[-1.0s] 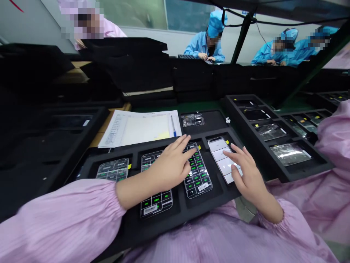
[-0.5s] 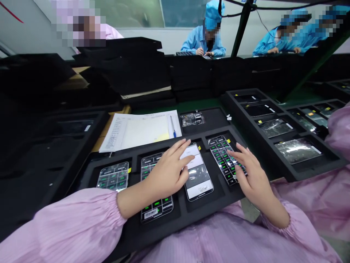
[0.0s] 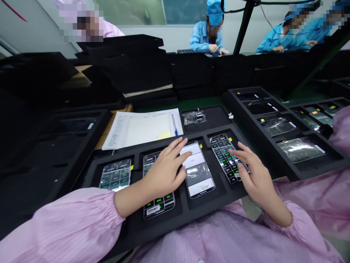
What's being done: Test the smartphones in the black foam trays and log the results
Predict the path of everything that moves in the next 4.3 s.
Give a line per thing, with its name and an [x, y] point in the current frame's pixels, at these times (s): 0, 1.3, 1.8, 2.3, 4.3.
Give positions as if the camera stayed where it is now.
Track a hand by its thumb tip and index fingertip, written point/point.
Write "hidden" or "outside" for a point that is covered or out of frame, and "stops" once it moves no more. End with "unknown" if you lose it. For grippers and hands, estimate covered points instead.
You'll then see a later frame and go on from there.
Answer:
left hand: [183, 166]/[192, 155] [166, 192]/[181, 176] unknown
right hand: [240, 165]/[231, 153] [220, 192]/[207, 191] [221, 178]/[208, 171] [205, 158]/[193, 154] [213, 161]/[204, 153]

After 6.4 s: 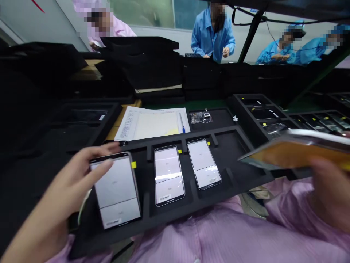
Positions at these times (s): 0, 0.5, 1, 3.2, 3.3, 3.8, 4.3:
smartphone with yellow tab: [116, 190] hidden hidden [134, 180] stops

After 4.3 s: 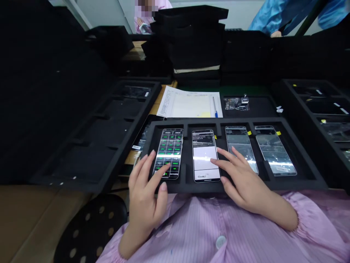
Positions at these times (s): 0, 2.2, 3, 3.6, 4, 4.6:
right hand: [224, 178]/[212, 164] [314, 155]/[284, 142] [253, 143]/[246, 135] [223, 151]/[216, 137] [242, 167]/[234, 153] [286, 172]/[302, 150]

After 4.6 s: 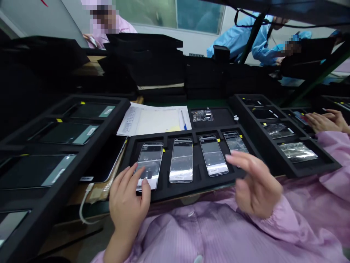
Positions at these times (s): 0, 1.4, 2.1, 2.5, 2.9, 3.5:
left hand: [145, 181]/[146, 169] [171, 178]/[169, 157] [163, 184]/[169, 164] [162, 186]/[170, 171] [145, 175]/[147, 163] [171, 179]/[177, 162]
right hand: [235, 176]/[236, 157] [219, 158]/[221, 146] [240, 172]/[232, 166] [227, 170]/[221, 159] [250, 154]/[245, 149] [239, 172]/[229, 169]

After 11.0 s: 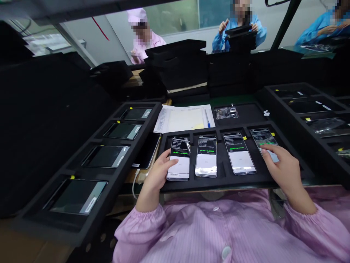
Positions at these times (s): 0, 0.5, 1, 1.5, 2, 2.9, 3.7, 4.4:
smartphone with yellow tab: [179, 158] [172, 150] [180, 155] stops
smartphone with yellow tab: [207, 156] [207, 156] [207, 156] [217, 154] [226, 145] [235, 156] stops
smartphone with yellow tab: [239, 153] [239, 153] [239, 153] [239, 153] [239, 153] [251, 151] [253, 130] [248, 126]
small metal USB plug: hidden hidden [235, 152] [239, 156] [225, 176] [271, 151] [253, 163] [262, 163]
left hand: [178, 158]/[176, 150] [190, 164]/[173, 154] [181, 153]/[173, 141] [212, 151]/[199, 139] [215, 149]/[201, 142] [249, 158]/[233, 140] [240, 138]/[226, 124] [241, 136]/[229, 127]
right hand: [265, 151]/[261, 149] [194, 181]/[199, 181] [236, 153]/[235, 161] [241, 158]/[242, 165] [223, 175]/[225, 179] [271, 152]/[277, 159] [256, 162]/[252, 172] [264, 158]/[259, 169]

